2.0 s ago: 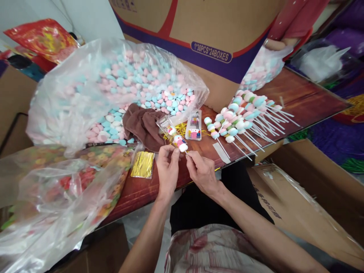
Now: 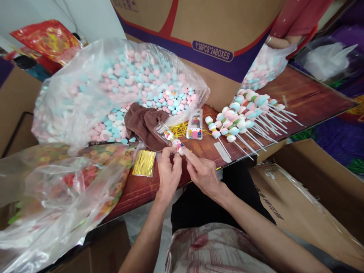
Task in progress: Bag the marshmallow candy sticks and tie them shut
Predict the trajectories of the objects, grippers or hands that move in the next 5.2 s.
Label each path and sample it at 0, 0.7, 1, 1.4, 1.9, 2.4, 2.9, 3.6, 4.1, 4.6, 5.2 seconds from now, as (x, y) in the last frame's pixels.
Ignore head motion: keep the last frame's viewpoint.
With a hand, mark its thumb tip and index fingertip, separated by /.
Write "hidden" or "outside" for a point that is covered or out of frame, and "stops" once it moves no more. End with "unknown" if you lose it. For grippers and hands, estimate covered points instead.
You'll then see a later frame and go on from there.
left hand: (177, 154)/(178, 154) (179, 154)/(180, 154) (167, 142)/(172, 145) (173, 134)/(176, 139) (173, 139)/(177, 143) (179, 139)/(181, 144) (181, 139)/(182, 143) (189, 144)/(191, 148) (176, 142)/(175, 146) (179, 148)/(178, 151) (172, 142)/(175, 144)
right hand: (190, 159)/(182, 148) (190, 159)/(181, 148) (190, 160)/(182, 148) (189, 159)/(179, 148) (192, 160)/(180, 154) (188, 160)/(176, 153) (188, 162)/(177, 153) (188, 159)/(182, 158) (189, 158)/(185, 156) stops

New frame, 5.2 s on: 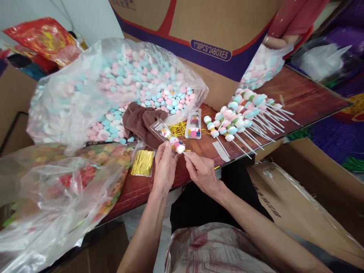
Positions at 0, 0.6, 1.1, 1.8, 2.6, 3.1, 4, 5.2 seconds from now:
left hand: (171, 142)/(174, 144) (177, 142)/(179, 141) (174, 141)/(180, 142) (177, 148)/(177, 146) (173, 151)/(179, 146) (175, 153)/(178, 150) (174, 154)/(177, 149) (172, 155)/(175, 152)
right hand: (188, 158)/(183, 154) (187, 161)/(180, 151) (186, 158)/(179, 150) (189, 159)/(186, 157) (188, 159)/(185, 158) (190, 163)/(187, 164) (189, 163)/(187, 165) (186, 164)/(182, 163)

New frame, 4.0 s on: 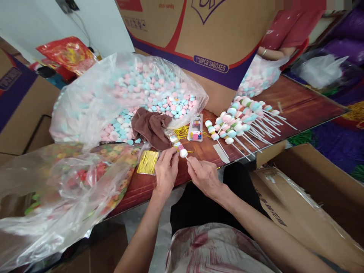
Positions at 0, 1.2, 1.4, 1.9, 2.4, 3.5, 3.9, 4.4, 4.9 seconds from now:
left hand: (177, 153)/(180, 149) (175, 154)/(178, 152) (176, 156)/(178, 157) (179, 159)/(181, 161) (177, 156)/(178, 157) (177, 157)/(181, 150) (175, 154)/(178, 152) (178, 158)/(183, 157) (181, 153)/(181, 153)
right hand: (191, 162)/(189, 164) (188, 163)/(184, 162) (190, 161)/(186, 161) (190, 165)/(185, 161) (188, 164)/(184, 153) (188, 163)/(184, 153) (188, 164)/(183, 154) (191, 162)/(186, 154) (192, 159)/(189, 162)

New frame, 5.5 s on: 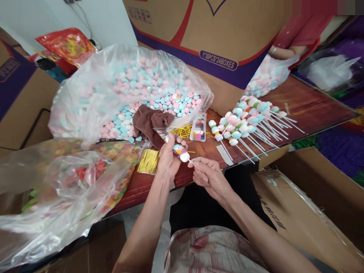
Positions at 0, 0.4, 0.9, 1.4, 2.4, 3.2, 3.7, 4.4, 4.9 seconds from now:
marshmallow candy stick in clear printed wrapper: (177, 149) (175, 147) (175, 148) (177, 142) (178, 142) (182, 141) (180, 142) (177, 145) (179, 142)
left hand: (174, 130)/(177, 137) (181, 136)/(184, 142) (181, 137)/(186, 143) (178, 141)/(181, 143) (181, 143)/(180, 146) (179, 151)/(183, 150) (179, 152)/(183, 151) (181, 158)/(184, 160) (179, 154)/(183, 150)
right hand: (193, 162)/(190, 167) (190, 157)/(188, 163) (190, 160)/(187, 165) (192, 155)/(189, 163) (190, 161)/(181, 150) (193, 160)/(191, 161) stops

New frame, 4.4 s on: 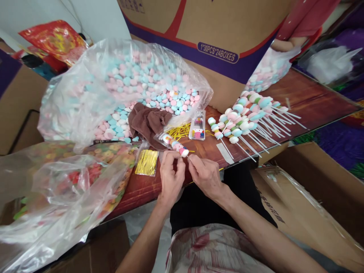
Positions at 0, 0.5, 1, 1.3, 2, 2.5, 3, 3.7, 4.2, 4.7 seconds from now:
left hand: (180, 158)/(183, 160) (178, 154)/(182, 150) (177, 155)/(180, 151) (177, 155)/(181, 152) (180, 159)/(182, 159) (182, 155)/(179, 154) (178, 155)/(180, 150) (179, 157)/(180, 158) (183, 154)/(179, 151) (178, 154)/(182, 152)

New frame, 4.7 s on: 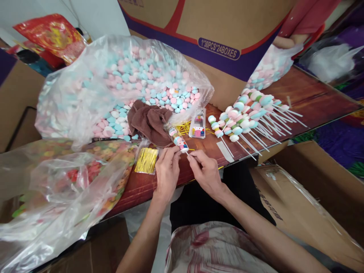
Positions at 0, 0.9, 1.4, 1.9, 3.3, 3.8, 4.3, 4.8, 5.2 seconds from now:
marshmallow candy stick in clear printed wrapper: (179, 140) (183, 139) (175, 141) (167, 140) (165, 143) (170, 143) (171, 145) (157, 156) (158, 147)
left hand: (178, 152)/(182, 150) (177, 146)/(184, 150) (190, 148)/(195, 148) (177, 144)/(186, 143) (183, 151)/(191, 150) (186, 156)/(189, 168) (179, 159)/(184, 157) (168, 171)/(171, 168) (165, 160)/(167, 159)
right hand: (189, 157)/(188, 160) (191, 152)/(189, 158) (190, 159)/(194, 171) (186, 159)/(186, 167) (180, 158)/(183, 170) (178, 157)/(176, 158) (178, 156)/(182, 162) (167, 173)/(173, 189) (190, 150)/(188, 153)

